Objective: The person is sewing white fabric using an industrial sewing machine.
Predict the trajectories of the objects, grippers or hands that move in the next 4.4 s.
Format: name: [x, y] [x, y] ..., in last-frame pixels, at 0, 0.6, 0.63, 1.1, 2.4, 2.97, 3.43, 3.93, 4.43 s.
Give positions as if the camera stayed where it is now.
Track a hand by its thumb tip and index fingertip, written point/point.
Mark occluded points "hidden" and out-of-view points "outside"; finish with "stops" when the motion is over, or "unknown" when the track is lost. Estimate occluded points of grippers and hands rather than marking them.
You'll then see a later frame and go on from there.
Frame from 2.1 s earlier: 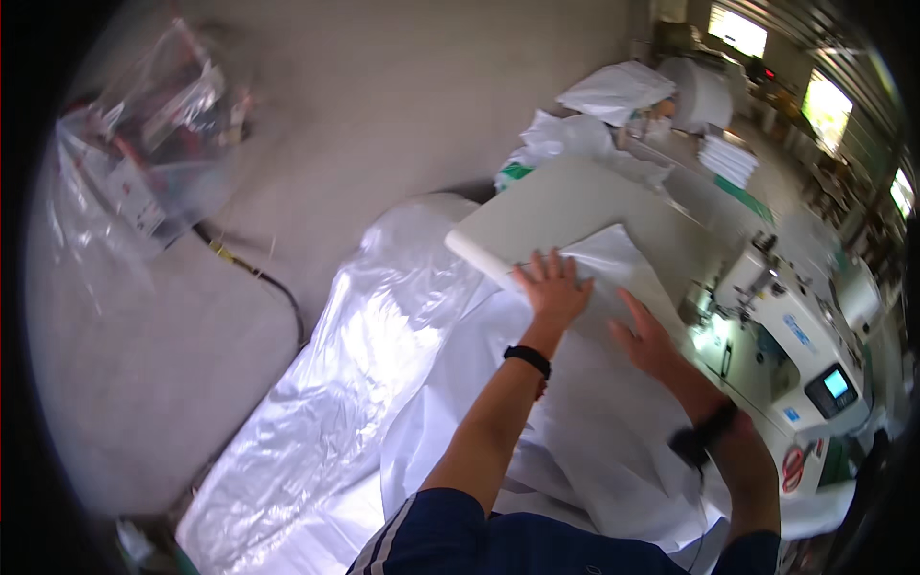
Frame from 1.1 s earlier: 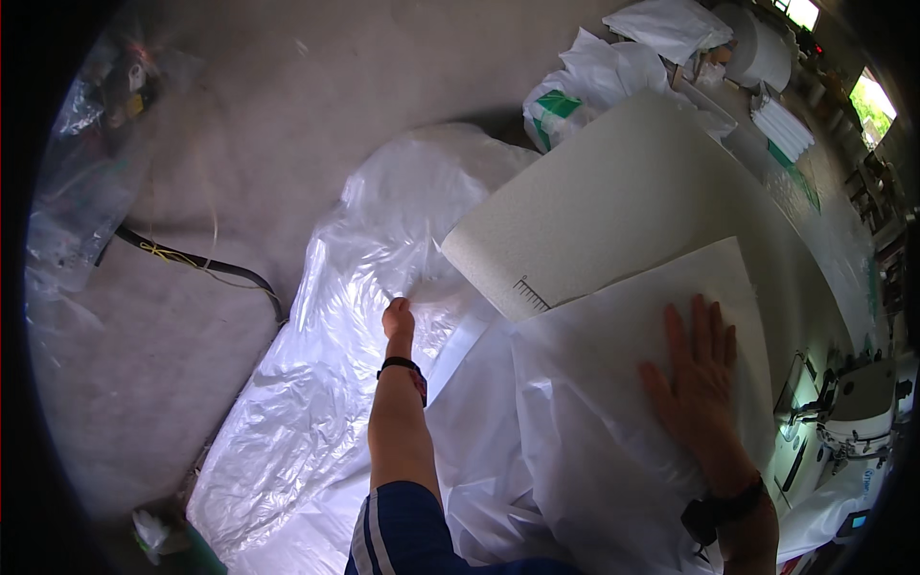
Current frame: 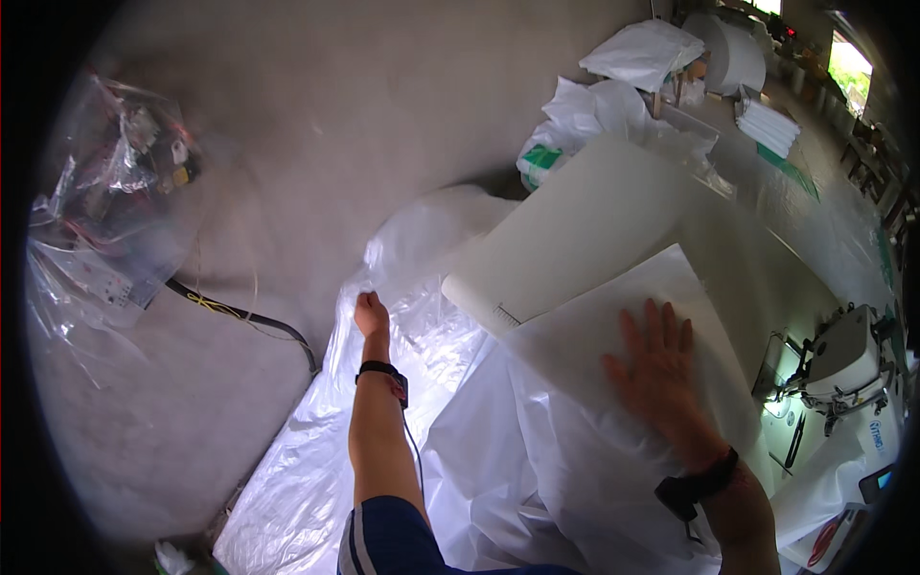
white woven fabric sheet: [582, 424] [742, 563] [742, 563] [742, 563] outside outside hidden hidden hidden
clear plastic liner: [381, 359] [413, 462] [421, 464] [549, 502] [639, 532] [602, 521] [635, 566] [617, 506] [660, 538]
left hand: [374, 291]/[375, 295] [546, 511]/[560, 510] [548, 540]/[559, 535] outside [536, 378]/[547, 366] [526, 426]/[481, 416] [206, 318]/[226, 224] [494, 285]/[479, 278] [650, 320]/[630, 279]
right hand: [612, 361]/[634, 313] [618, 385]/[535, 370] [642, 378]/[566, 350] [722, 521]/[739, 473] [721, 477]/[746, 450] [713, 500]/[735, 480] [689, 561]/[706, 553] [699, 553]/[705, 536] outside

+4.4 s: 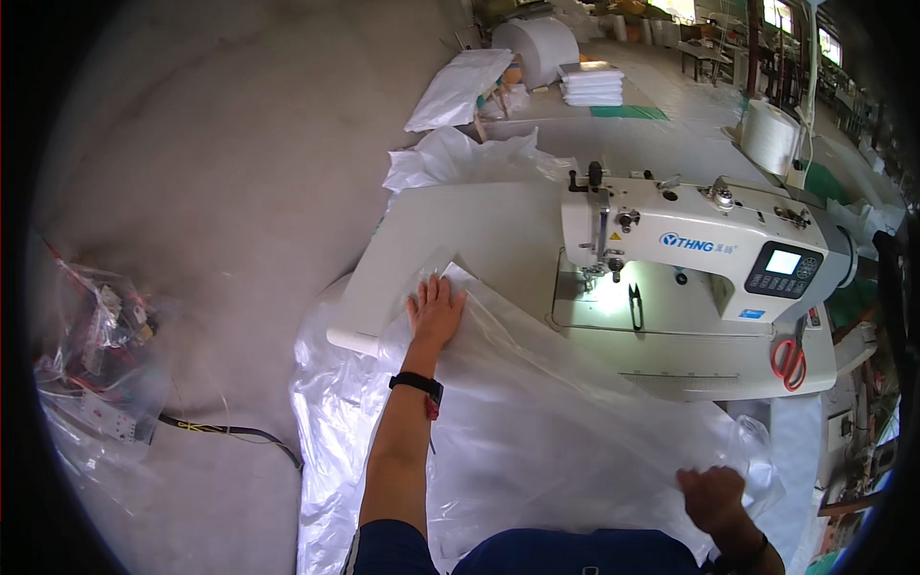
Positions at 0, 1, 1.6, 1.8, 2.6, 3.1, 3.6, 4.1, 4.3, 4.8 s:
white woven fabric sheet: [525, 431] [663, 479] [708, 470] [694, 476] [697, 546] [833, 511] [670, 507] [640, 473] [631, 457] [632, 449]
clear plastic liner: [532, 431] [569, 451] [561, 456] [559, 457] [565, 466] [577, 448] [558, 457] [545, 449] [545, 442] [535, 437]
left hand: [463, 296]/[442, 278] [552, 314]/[550, 302] [554, 309]/[548, 300] [554, 310]/[545, 303] [555, 305]/[551, 309] [569, 296]/[563, 296] [576, 299]/[564, 297] [576, 323]/[585, 305] [580, 316]/[591, 301] [571, 307]/[577, 297]
right hand: [687, 484]/[683, 477] [561, 358]/[574, 333] [574, 348]/[578, 337] [578, 345]/[580, 335] [571, 328]/[573, 310] [563, 344]/[571, 307] [572, 352]/[578, 319] [573, 355]/[579, 338] [573, 346]/[583, 330] [578, 334]/[581, 317]

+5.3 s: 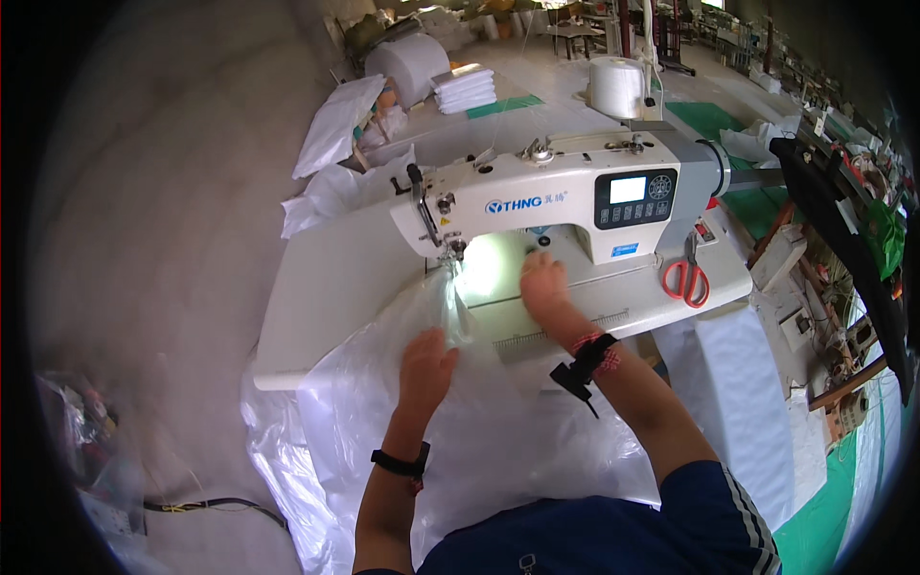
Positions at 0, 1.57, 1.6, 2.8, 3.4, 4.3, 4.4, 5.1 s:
white woven fabric sheet: [482, 431] [448, 437] [447, 434] [453, 413] [462, 408] [288, 368] [299, 387] [297, 408]
clear plastic liner: [460, 424] [428, 415] [427, 412] [430, 401] [440, 394] [264, 337] [278, 348] [308, 374]
left hand: [451, 352]/[442, 336] [385, 368]/[371, 346] [379, 365]/[364, 344] [328, 511]/[325, 509] [441, 512]/[427, 493] [284, 435]/[271, 419] [400, 481]/[397, 480] [318, 363]/[306, 347]
right hand: [524, 277]/[523, 269] [475, 371]/[475, 343] [472, 366]/[473, 339] [574, 388]/[580, 381] [605, 413]/[593, 409] [333, 409]/[331, 415] [351, 408]/[345, 418] [412, 439]/[406, 440]

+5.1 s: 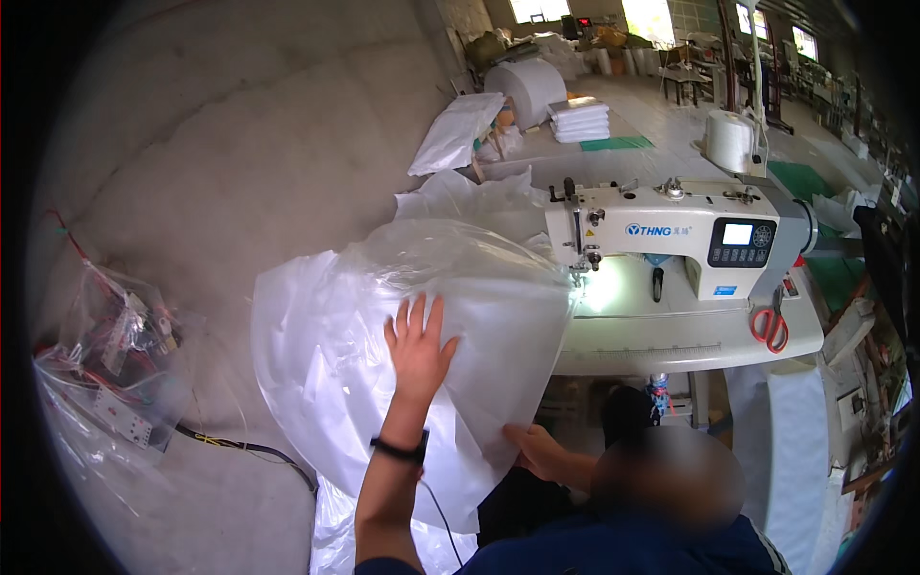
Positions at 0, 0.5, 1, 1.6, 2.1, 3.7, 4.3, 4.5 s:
white woven fabric sheet: [402, 374] [427, 375] [432, 381] [440, 373] [445, 365] [464, 368] [466, 363] [463, 357]
clear plastic liner: [424, 345] [453, 359] [457, 372] [458, 362] [463, 354] [476, 349] [480, 345] [483, 341]
left hand: [439, 336]/[432, 318] [492, 454]/[494, 457] [544, 475]/[527, 470] [531, 499]/[521, 500] [553, 477]/[548, 475] [531, 403]/[525, 395] [578, 430]/[573, 428] [580, 439]/[573, 429]
right hand: [504, 428]/[495, 429] [534, 418]/[527, 419] [559, 420]/[564, 400] [569, 371]/[576, 343] [569, 378]/[581, 344] [573, 410]/[563, 405] [578, 382]/[579, 376] [583, 391]/[592, 361]

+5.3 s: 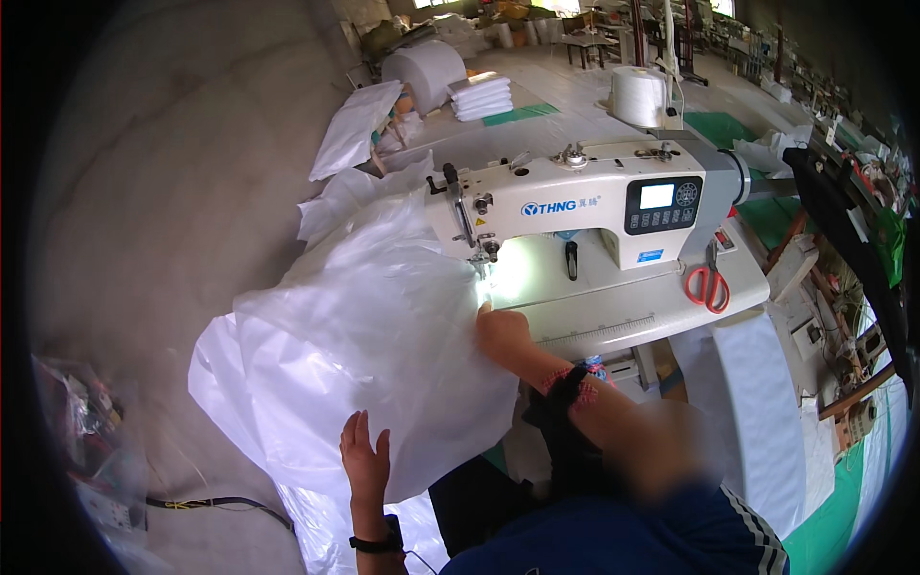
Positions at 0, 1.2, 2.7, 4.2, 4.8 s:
white woven fabric sheet: [359, 352] [371, 364] [377, 381] [327, 313] [319, 314]
clear plastic liner: [374, 331] [389, 348] [405, 359] [366, 262] [351, 258]
left hand: [384, 434]/[364, 413] [422, 512]/[414, 502] [397, 457]/[398, 455] [357, 329]/[359, 322] [352, 312]/[350, 307]
right hand: [488, 327]/[492, 314] [509, 425]/[498, 423] [540, 425]/[539, 399] [494, 320]/[493, 297] [466, 348]/[467, 350]

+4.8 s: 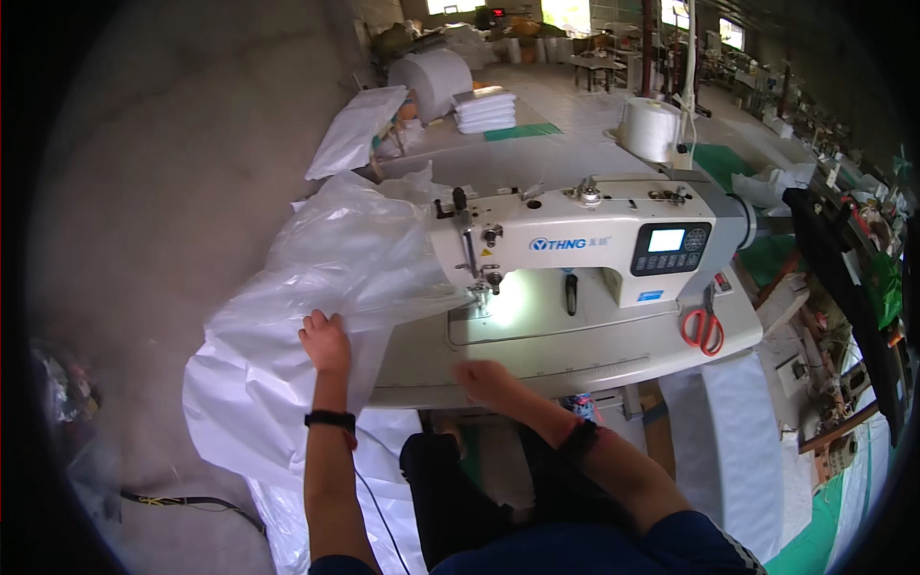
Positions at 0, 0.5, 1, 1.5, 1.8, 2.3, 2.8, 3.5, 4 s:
white woven fabric sheet: [309, 331] [312, 418] [386, 402] [350, 425] [337, 425] [323, 425] [356, 443] [475, 363] [475, 363]
clear plastic liner: [345, 273] [336, 371] [365, 395] [342, 431] [330, 428] [315, 430] [349, 439] [453, 348] [453, 348]
left hand: [341, 327]/[340, 321] [478, 472]/[477, 464] [281, 415]/[274, 423] [270, 548]/[274, 543] [331, 435]/[327, 429] [263, 527]/[258, 523] [333, 381]/[320, 365] [318, 329]/[307, 320] [474, 449]/[467, 446]
right hand: [458, 376]/[458, 377] [480, 461]/[471, 444] [549, 453]/[537, 454] [464, 490]/[458, 491] [468, 483]/[456, 483] [399, 476]/[390, 478] [441, 503]/[434, 500] [734, 562]/[735, 565] [745, 547]/[743, 548]

